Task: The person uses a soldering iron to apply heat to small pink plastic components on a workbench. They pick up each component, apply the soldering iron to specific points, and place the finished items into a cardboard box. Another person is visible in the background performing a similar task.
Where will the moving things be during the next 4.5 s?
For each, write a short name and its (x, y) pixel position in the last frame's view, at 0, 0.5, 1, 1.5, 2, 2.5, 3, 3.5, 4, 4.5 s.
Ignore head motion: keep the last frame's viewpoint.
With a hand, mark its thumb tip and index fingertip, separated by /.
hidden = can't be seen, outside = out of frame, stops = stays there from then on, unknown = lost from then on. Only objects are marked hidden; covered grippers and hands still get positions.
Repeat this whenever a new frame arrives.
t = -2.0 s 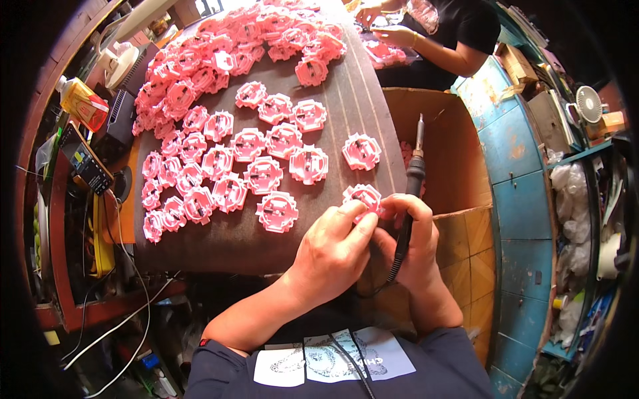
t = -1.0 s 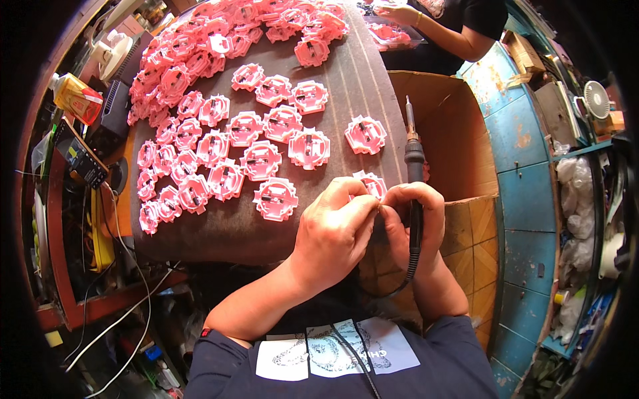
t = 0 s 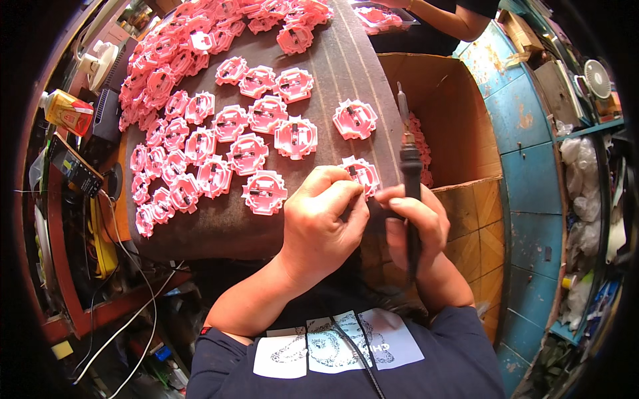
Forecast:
black soldering iron: (410, 165) (422, 234) (411, 243) (408, 245) (404, 247) (435, 213) (397, 143) (400, 142) (402, 141) (391, 165)
pink plastic component: (265, 192) (265, 192) (265, 192) (265, 192) (265, 192) (265, 192) (265, 192) (265, 192) (265, 192) (308, 186)
left hand: (360, 195)/(361, 188) (354, 192)/(356, 188) (354, 192)/(356, 188) (355, 191)/(357, 187) (357, 193)/(357, 189) (355, 190)/(357, 189) (357, 191)/(359, 187) (359, 197)/(358, 194) (345, 220)/(344, 199) (319, 212)/(318, 200)
right hand: (382, 218)/(394, 200) (416, 271)/(430, 249) (409, 272)/(419, 257) (408, 267)/(414, 260) (400, 273)/(405, 263) (419, 246)/(434, 232) (364, 204)/(382, 166) (361, 200)/(381, 158) (357, 202)/(382, 159) (348, 215)/(369, 197)

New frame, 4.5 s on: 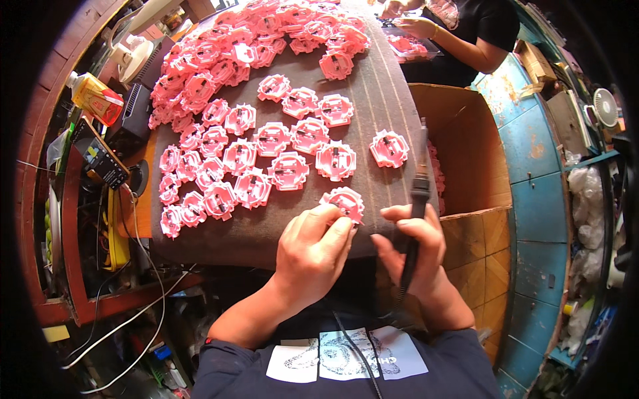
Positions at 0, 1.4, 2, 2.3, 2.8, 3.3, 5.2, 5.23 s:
black soldering iron: (419, 194) (403, 194) (418, 247) (411, 259) (408, 259) (407, 259) (409, 173) (409, 173)
pink plastic component: (342, 206) (363, 193) stops
left hand: (348, 231)/(350, 220) (365, 215)/(367, 206) stops
right hand: (375, 236)/(400, 221) (371, 224)/(384, 219) (406, 285)/(424, 259) (405, 287)/(419, 270) (405, 285)/(416, 269) (405, 284)/(415, 269) (365, 218)/(387, 188) (365, 218)/(387, 187)

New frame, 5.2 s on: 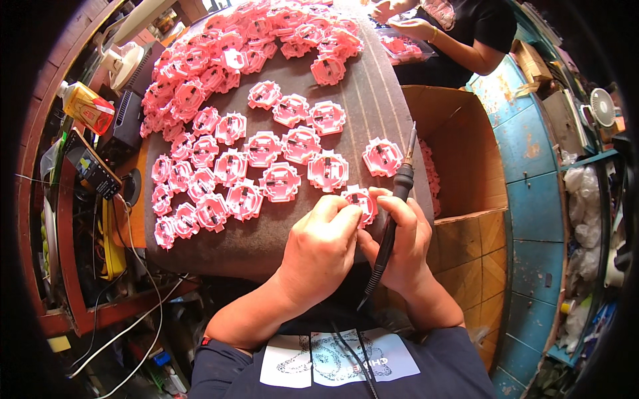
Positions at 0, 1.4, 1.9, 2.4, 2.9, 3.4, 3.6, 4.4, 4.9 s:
black soldering iron: (403, 182) (402, 175) (404, 196) (409, 204) (400, 261) (395, 264) (395, 265) (407, 258) (402, 183)
pink plastic component: (327, 171) (355, 196) stops
right hand: (358, 227)/(381, 197) (369, 218)/(379, 202) (369, 227)/(379, 220) (374, 242)/(388, 223) (393, 288)/(401, 273) (391, 286)/(395, 274) (391, 285)/(395, 274) (398, 287)/(408, 271) (369, 228)/(383, 200)

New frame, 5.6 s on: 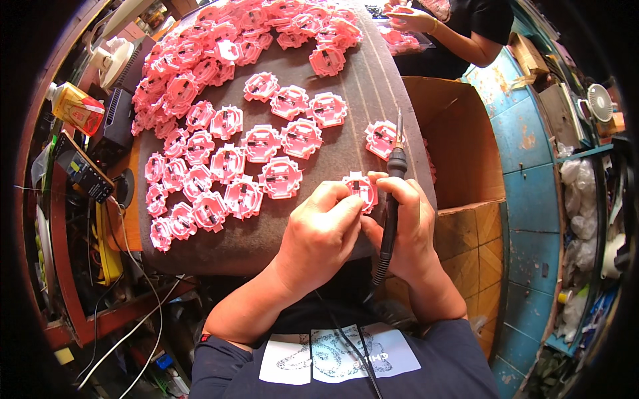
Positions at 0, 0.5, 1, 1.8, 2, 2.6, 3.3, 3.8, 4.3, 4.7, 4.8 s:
black soldering iron: (396, 168) (394, 168) (395, 168) (388, 181) (387, 178) (385, 176) (392, 205) (392, 257) stops
pink plastic component: (280, 178) (280, 178) (280, 178) (339, 195) stops
left hand: (356, 214)/(361, 201) (357, 212)/(361, 200) (340, 212)/(339, 195) (342, 221)/(344, 207) (341, 221)/(348, 205) (346, 215)/(347, 204) stops
right hand: (359, 216)/(379, 178) (360, 215)/(377, 179) (358, 215)/(380, 178) (358, 213)/(371, 203) (359, 212)/(369, 204) (357, 213)/(370, 200) (362, 244)/(372, 224) (389, 279)/(392, 266) (387, 281)/(388, 268) (388, 281)/(390, 268) (389, 282)/(393, 267)

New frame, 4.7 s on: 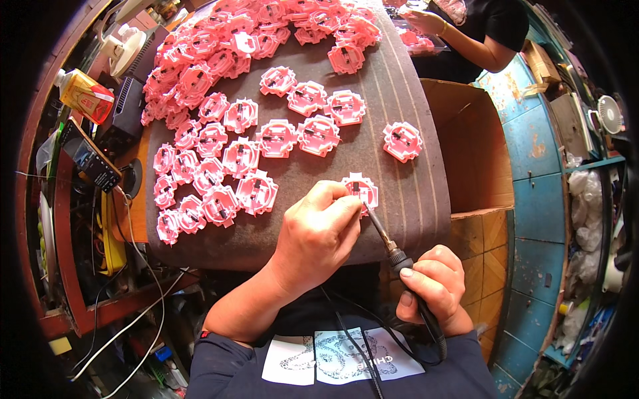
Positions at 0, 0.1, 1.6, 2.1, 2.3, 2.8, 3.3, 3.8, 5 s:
black soldering iron: (401, 263) (404, 263) (396, 169) (393, 170) (392, 170) (497, 176) (405, 187) (400, 181) (398, 190)
pink plastic component: (358, 194) (358, 193) (360, 194) (359, 194) (357, 195) (457, 164) hidden hidden hidden
pink plastic component: (318, 135) (318, 135) (318, 135) (318, 135) (318, 135) (338, 148) (360, 194) stops
left hand: (355, 216)/(359, 205) (355, 216)/(359, 205) (357, 215)/(362, 203) (357, 213)/(360, 202) (350, 206)/(349, 187) (338, 174)/(342, 163) (353, 226)/(366, 207) (358, 220)/(371, 200) (364, 215)/(370, 199)
right hand: (399, 284)/(403, 271) (400, 285)/(407, 271) (359, 220)/(377, 183) (360, 220)/(373, 181) (360, 219)/(374, 181) (434, 189)/(472, 171) (375, 219)/(384, 208) (373, 219)/(380, 199) (371, 220)/(379, 213)

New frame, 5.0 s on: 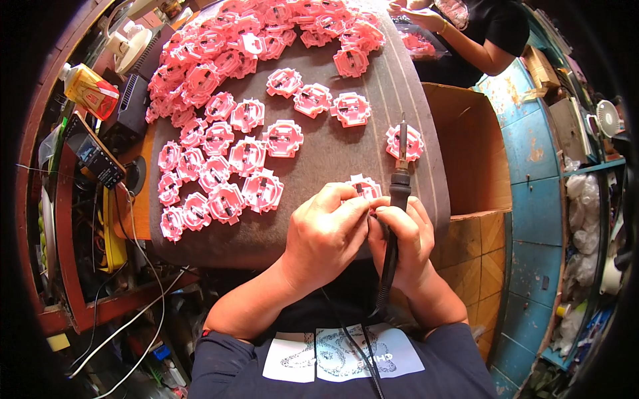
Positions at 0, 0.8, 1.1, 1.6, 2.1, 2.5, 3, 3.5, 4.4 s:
black soldering iron: (399, 191) (408, 254) (405, 258) (405, 258) (419, 251) (420, 189) (404, 167) (406, 172) (405, 174)
left hand: (366, 215)/(373, 199) (360, 213)/(361, 203) (362, 214)/(362, 204) (360, 212)/(363, 202) (362, 214)/(362, 204) (361, 214)/(362, 203) (363, 214)/(367, 200) (362, 214)/(366, 201) (348, 155)/(350, 136)
right hand: (373, 220)/(382, 212) (400, 281)/(409, 262) (400, 284)/(407, 267) (401, 282)/(408, 264) (409, 282)/(423, 259) (389, 225)/(400, 204) (365, 218)/(383, 180) (362, 220)/(385, 186) (360, 218)/(384, 187)

